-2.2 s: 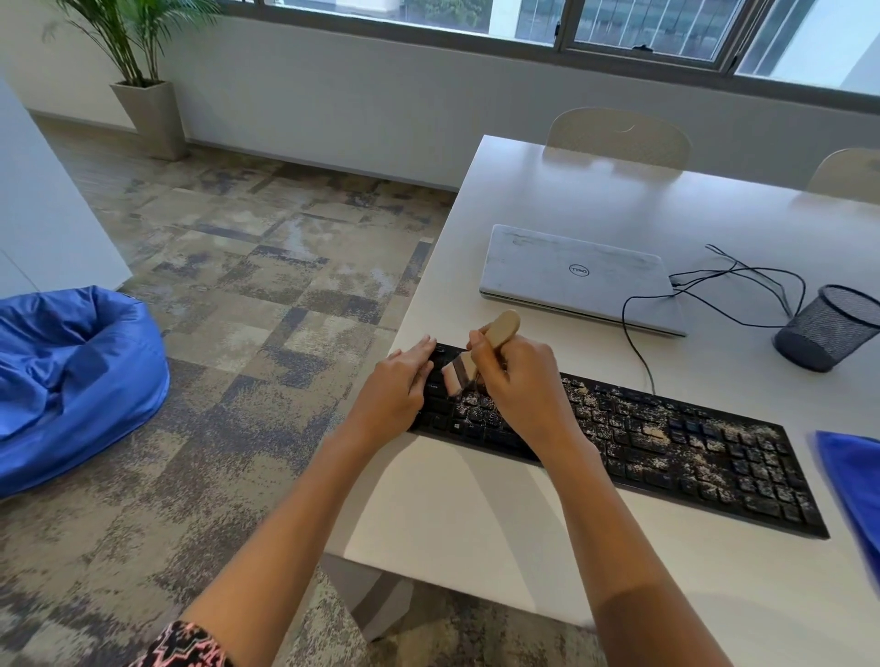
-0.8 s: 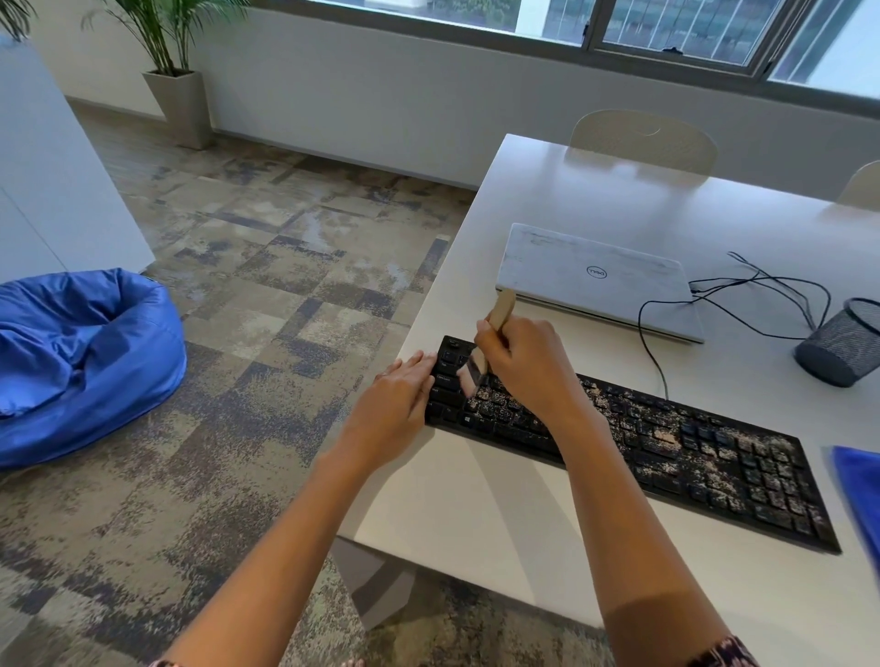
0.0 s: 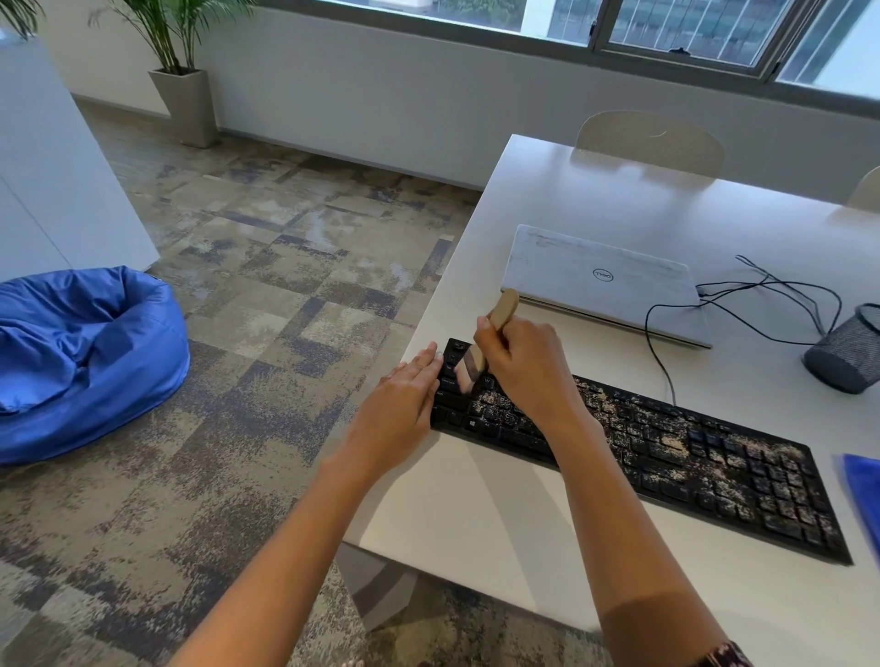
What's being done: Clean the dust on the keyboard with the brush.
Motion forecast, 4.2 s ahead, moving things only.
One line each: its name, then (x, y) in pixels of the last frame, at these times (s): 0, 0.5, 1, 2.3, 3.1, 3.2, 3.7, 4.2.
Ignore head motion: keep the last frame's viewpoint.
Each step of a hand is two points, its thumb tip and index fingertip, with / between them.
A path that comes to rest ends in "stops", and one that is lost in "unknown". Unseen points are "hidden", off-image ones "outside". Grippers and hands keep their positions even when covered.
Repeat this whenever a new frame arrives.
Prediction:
wooden-handled paintbrush: (487, 341) (490, 331) (487, 320) (483, 318) (461, 362) (455, 374) (473, 359) (495, 363)
left hand: (433, 380)/(440, 346) (433, 382)/(439, 349) (432, 382)/(439, 352) (419, 392)/(437, 352) (414, 391)/(438, 353) (414, 389)/(439, 353) (438, 385)/(439, 352) (441, 386)/(448, 347)
right hand: (479, 318)/(492, 360) (483, 313)/(493, 354) (479, 298)/(487, 333) (478, 299)/(475, 335) (462, 341)/(466, 381) (456, 351)/(463, 390) (469, 338)/(482, 379) (489, 336)/(504, 378)

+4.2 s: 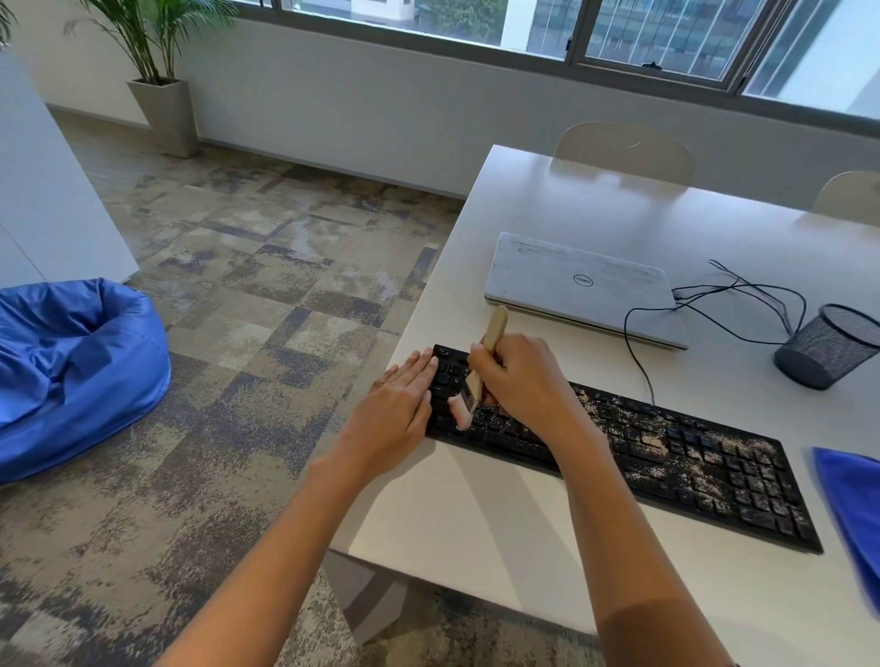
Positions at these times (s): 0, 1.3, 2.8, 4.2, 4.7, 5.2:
wooden-handled paintbrush: (480, 367) (474, 337) (499, 370) (488, 383) (495, 395) (497, 389)
right hand: (473, 341)/(489, 382) (467, 319)/(470, 353) (494, 353)/(492, 364) (480, 374)/(475, 379) (491, 384)/(484, 385) (494, 373)/(487, 392)

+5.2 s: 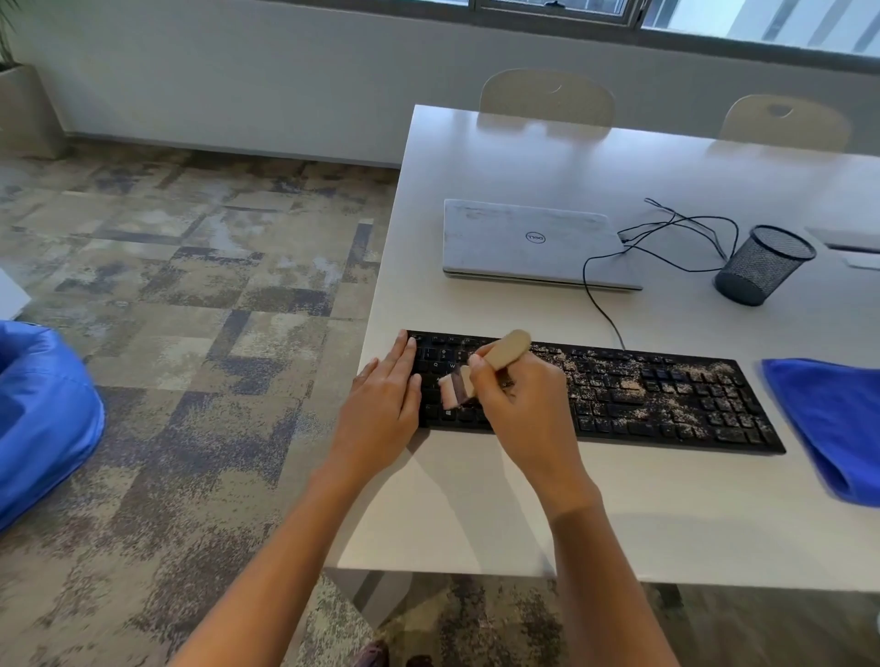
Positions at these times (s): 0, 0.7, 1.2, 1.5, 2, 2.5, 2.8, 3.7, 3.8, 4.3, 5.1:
wooden-handled paintbrush: (483, 369) (479, 370) (490, 372) (466, 365) (497, 337) (497, 357) (458, 345) (464, 326) (457, 344) (456, 347) (453, 324)
right hand: (477, 353)/(473, 374) (474, 355)/(476, 388) (481, 354)/(494, 398) (457, 345)/(467, 382) (486, 325)/(485, 340) (486, 357)/(480, 365) (447, 340)/(446, 349) (450, 312)/(456, 351) (446, 321)/(456, 363) (444, 327)/(460, 363) (436, 314)/(438, 323)

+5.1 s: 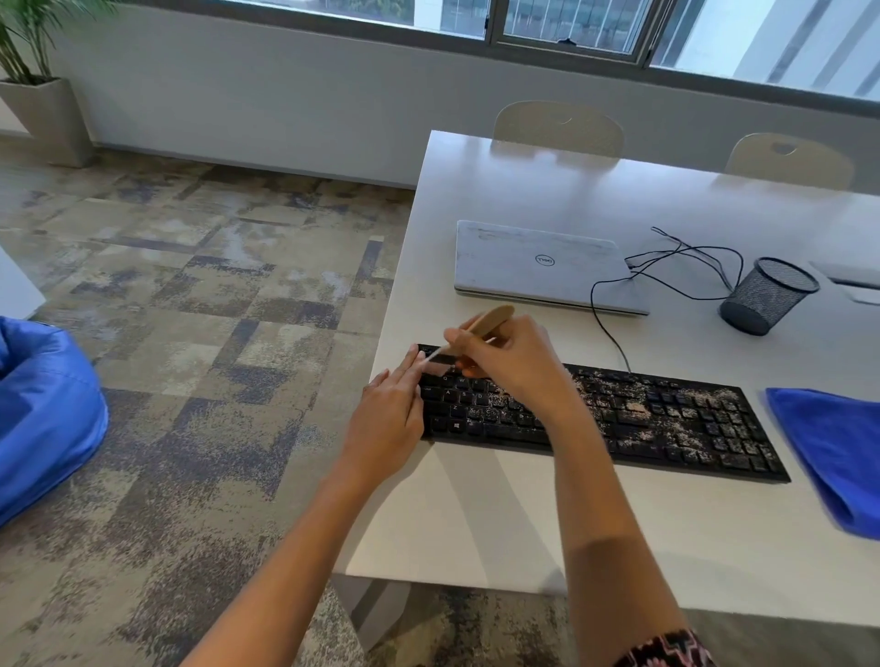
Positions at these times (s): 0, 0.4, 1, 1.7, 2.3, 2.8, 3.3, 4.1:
wooden-handled paintbrush: (466, 338) (519, 334) (521, 326) (509, 307) (474, 314) (507, 316) (512, 324) (542, 319)
right hand: (450, 329)/(451, 337) (501, 329)/(511, 343) (507, 318)/(514, 332) (499, 291)/(504, 322) (460, 302)/(465, 330) (497, 304)/(500, 336) (501, 303)/(502, 340) (526, 305)/(528, 324)

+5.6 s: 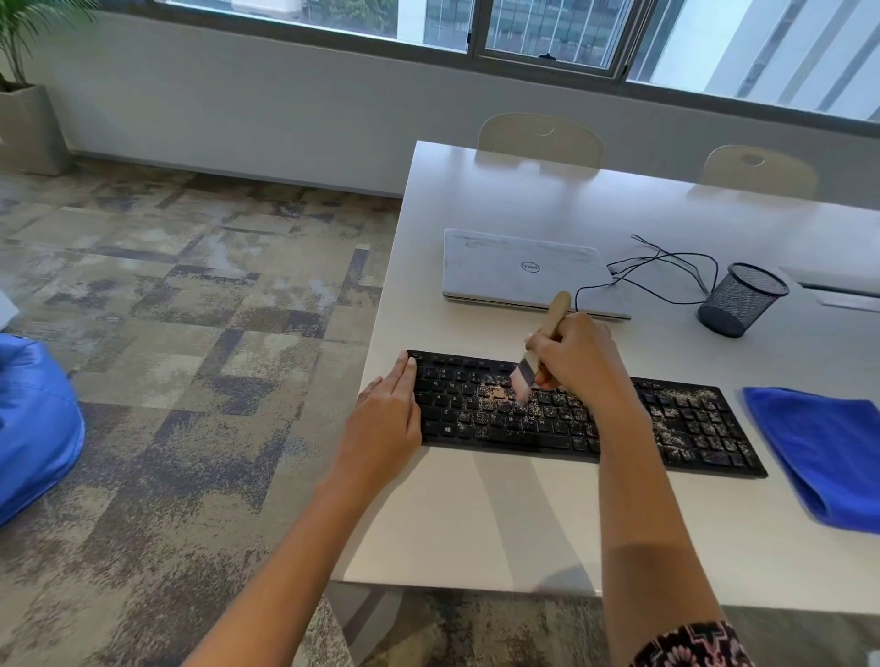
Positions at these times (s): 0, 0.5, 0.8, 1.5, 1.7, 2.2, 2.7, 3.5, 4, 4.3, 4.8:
wooden-handled paintbrush: (540, 347) (522, 343) (522, 326) (511, 343) (516, 345) (509, 332) (512, 337) (513, 343) (506, 346) (480, 352) (510, 343)
right hand: (534, 331)/(536, 354) (512, 338)/(514, 356) (505, 318)/(506, 330) (496, 343)/(496, 343) (501, 338)/(501, 343) (494, 332)/(494, 334) (497, 332)/(501, 342) (501, 332)/(505, 347) (491, 340)/(491, 341) (468, 354)/(470, 359) (495, 347)/(490, 351)

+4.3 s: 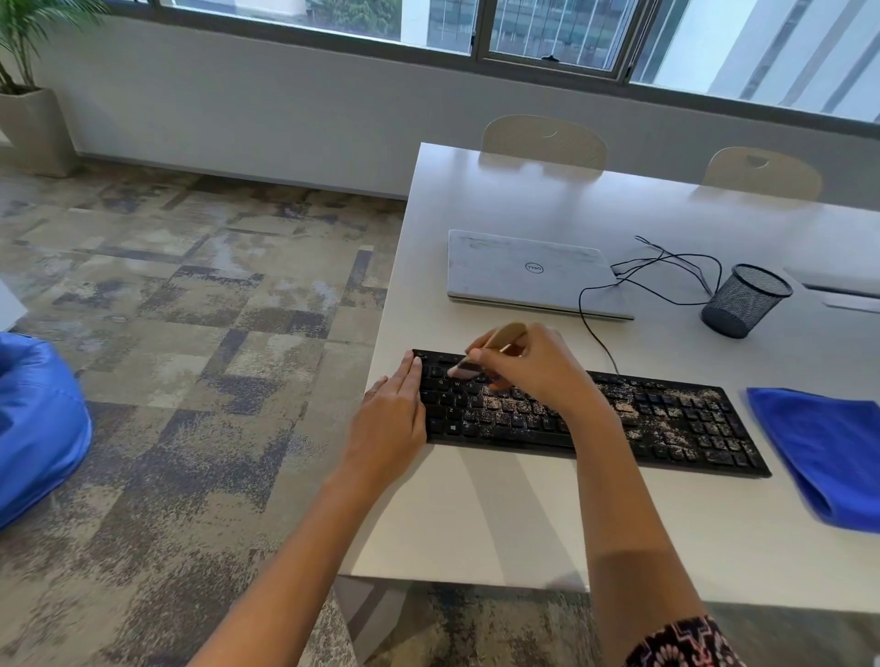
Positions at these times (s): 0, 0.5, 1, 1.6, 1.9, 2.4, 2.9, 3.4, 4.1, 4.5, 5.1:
wooden-handled paintbrush: (485, 351) (515, 342) (527, 346) (518, 350) (512, 354) (489, 349) (484, 340) (479, 347) (467, 361) (517, 358) (504, 359)
right hand: (474, 353)/(475, 358) (500, 346)/(495, 350) (514, 344)/(514, 347) (508, 338)/(508, 360) (500, 347)/(503, 373) (474, 342)/(476, 362) (468, 335)/(465, 346) (466, 334)/(465, 353) (459, 356)/(456, 360) (497, 353)/(496, 358) (489, 355)/(488, 366)

